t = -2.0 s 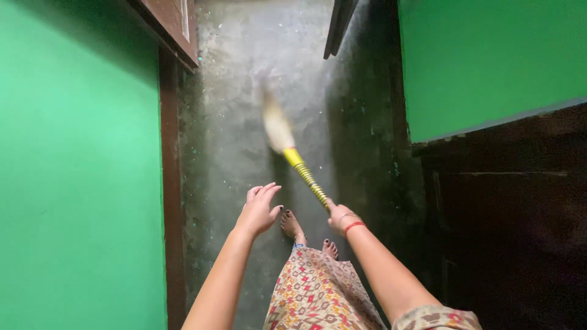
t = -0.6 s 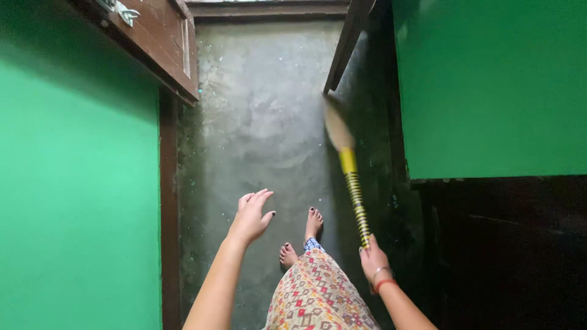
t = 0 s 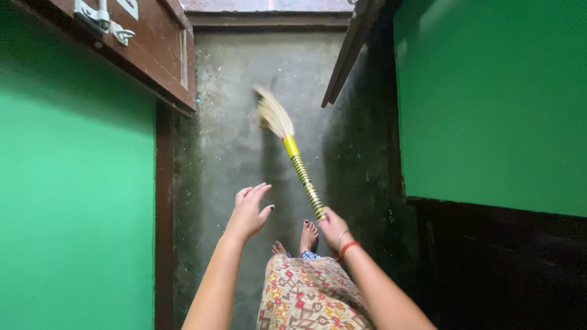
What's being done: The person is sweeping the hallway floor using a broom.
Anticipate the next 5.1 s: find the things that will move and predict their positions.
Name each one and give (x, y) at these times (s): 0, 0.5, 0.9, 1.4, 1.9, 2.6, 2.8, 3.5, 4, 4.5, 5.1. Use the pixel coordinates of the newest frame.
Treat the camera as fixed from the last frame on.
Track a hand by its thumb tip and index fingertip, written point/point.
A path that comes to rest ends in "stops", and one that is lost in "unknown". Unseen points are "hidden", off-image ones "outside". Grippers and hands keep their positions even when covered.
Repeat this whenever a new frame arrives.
grass broom with yellow and black striped handle: (294, 156) (274, 130) (265, 95) (278, 121) (299, 111) (236, 98) (231, 123) (325, 166) (249, 213) (270, 236) (282, 229)
left hand: (270, 209)/(267, 186) (217, 168)/(210, 146) (199, 102)/(195, 78) (200, 136)/(200, 117) (219, 137)/(216, 118) (193, 152)/(190, 136) (202, 172)/(197, 156) (240, 239)/(235, 222) (227, 281)/(222, 262) (201, 307)/(198, 288) (212, 325)/(209, 306)
right hand: (320, 220)/(320, 218) (256, 169)/(257, 172) (239, 110)/(241, 113) (300, 188)/(306, 171) (304, 176)/(318, 161) (273, 141)/(270, 122) (291, 149)/(272, 138) (343, 223)/(347, 206) (311, 248)/(295, 232) (356, 303)/(339, 280) (307, 297)/(309, 270)

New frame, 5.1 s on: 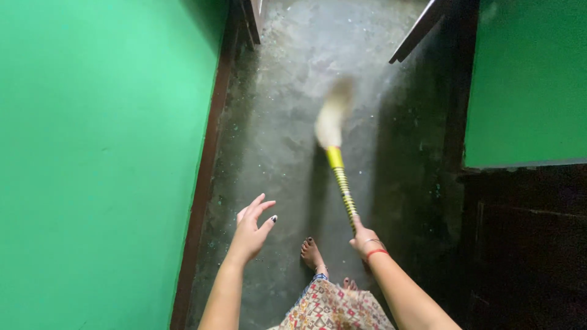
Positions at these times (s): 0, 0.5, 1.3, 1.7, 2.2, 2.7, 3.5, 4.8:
grass broom with yellow and black striped handle: (338, 167) (316, 227) (344, 231) (276, 264) (326, 308) (339, 295) outside outside
left hand: (275, 222)/(274, 204) (288, 253)/(287, 233) (309, 326)/(309, 305) outside outside outside outside outside
right hand: (354, 239)/(359, 213) (411, 281)/(382, 265) (362, 307)/(368, 277) (333, 318)/(317, 291) outside outside outside outside

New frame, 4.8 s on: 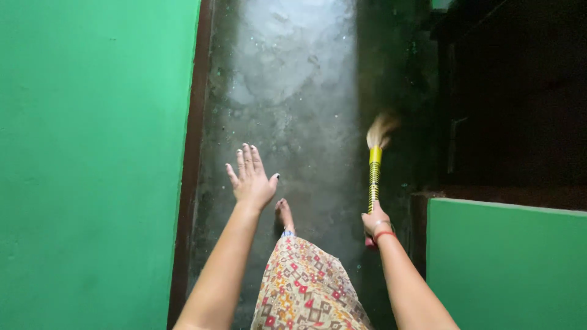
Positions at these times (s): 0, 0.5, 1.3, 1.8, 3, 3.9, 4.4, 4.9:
grass broom with yellow and black striped handle: (375, 163) (279, 177) (270, 178) (328, 153) (305, 49) (264, 134) (276, 203) (276, 274)
left hand: (275, 177)/(250, 147) (274, 206)/(254, 176) (256, 201)/(240, 171) (250, 179)/(234, 148) (293, 76)/(283, 48) (236, 155)/(218, 129) (223, 231)/(196, 221) outside/(199, 328)
right hand: (364, 215)/(373, 199) (327, 238)/(315, 215) (339, 257)/(323, 237) (338, 245)/(345, 223) (321, 100)/(324, 82) (332, 160)/(313, 152) (350, 220)/(328, 211) (352, 284)/(330, 270)

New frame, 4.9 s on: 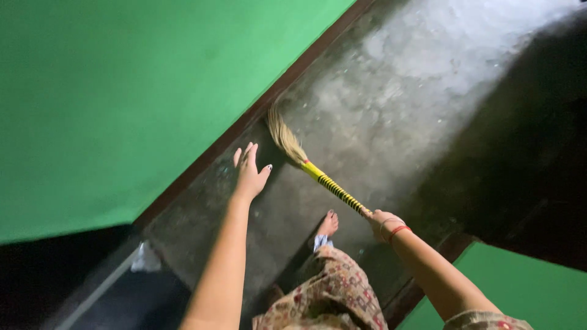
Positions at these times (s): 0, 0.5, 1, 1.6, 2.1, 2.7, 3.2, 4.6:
grass broom with yellow and black striped handle: (319, 176) (243, 254) (187, 321) (225, 277) (386, 194) (312, 169) (209, 277) (346, 220)
left hand: (268, 166)/(255, 144) (194, 274)/(174, 256) (187, 323)/(164, 306) (201, 288)/(182, 266) (245, 239)/(236, 213) (246, 224)/(237, 199) (165, 318)/(158, 289) (231, 295)/(229, 266)
right hand: (377, 229)/(364, 208) (285, 282)/(301, 286) outside/(244, 323) (329, 306)/(299, 286) (397, 282)/(403, 253) (345, 235)/(344, 208) (268, 329)/(259, 309) (356, 287)/(363, 266)

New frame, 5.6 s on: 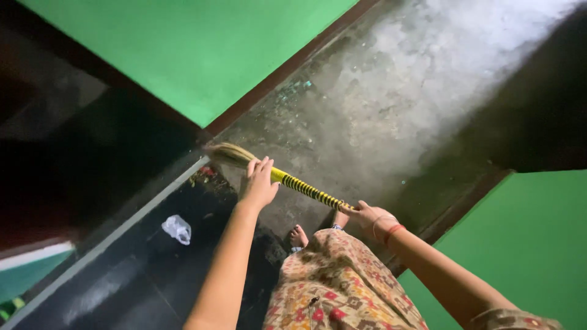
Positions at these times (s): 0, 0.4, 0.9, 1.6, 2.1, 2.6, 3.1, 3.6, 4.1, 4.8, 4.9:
grass broom with yellow and black striped handle: (284, 179) (322, 143) (430, 98) (555, 16) outside (578, 100) (526, 13) outside outside outside outside
left hand: (277, 185)/(271, 161) (323, 154)/(322, 126) (434, 116)/(441, 89) (520, 24)/outside outside outside outside outside outside outside outside
right hand: (364, 222)/(340, 207) (400, 199)/(378, 182) (445, 186)/(435, 167) (524, 54)/(516, 55) (558, 57)/(575, 48) (540, 106)/(537, 113) (524, 65)/(529, 62) (550, 55)/(547, 65) (539, 44)/(540, 33) (555, 4)/(563, 3) outside

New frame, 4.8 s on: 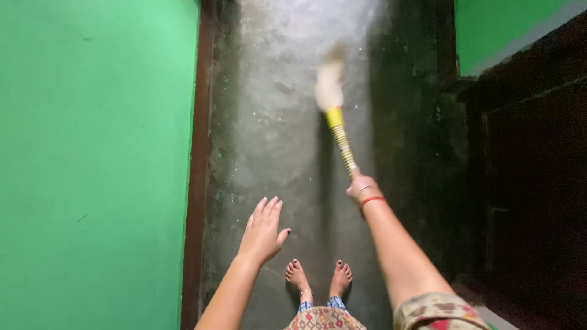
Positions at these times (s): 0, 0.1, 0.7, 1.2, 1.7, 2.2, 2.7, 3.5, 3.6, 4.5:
grass broom with yellow and black striped handle: (338, 128) (303, 134) (313, 231) (426, 242) (320, 252) (438, 296) (369, 302) (415, 299) (401, 294) (406, 271)
left hand: (287, 231)/(278, 202) (286, 232)/(277, 202) (283, 258)/(271, 225) (341, 293)/(330, 254) (306, 329)/(295, 290) outside/(316, 302) outside outside outside outside/(422, 298)
right hand: (352, 188)/(356, 169) (333, 188)/(331, 173) (407, 323)/(387, 293) (405, 287)/(409, 291) (383, 328)/(374, 298) outside outside outside outside outside/(424, 327)

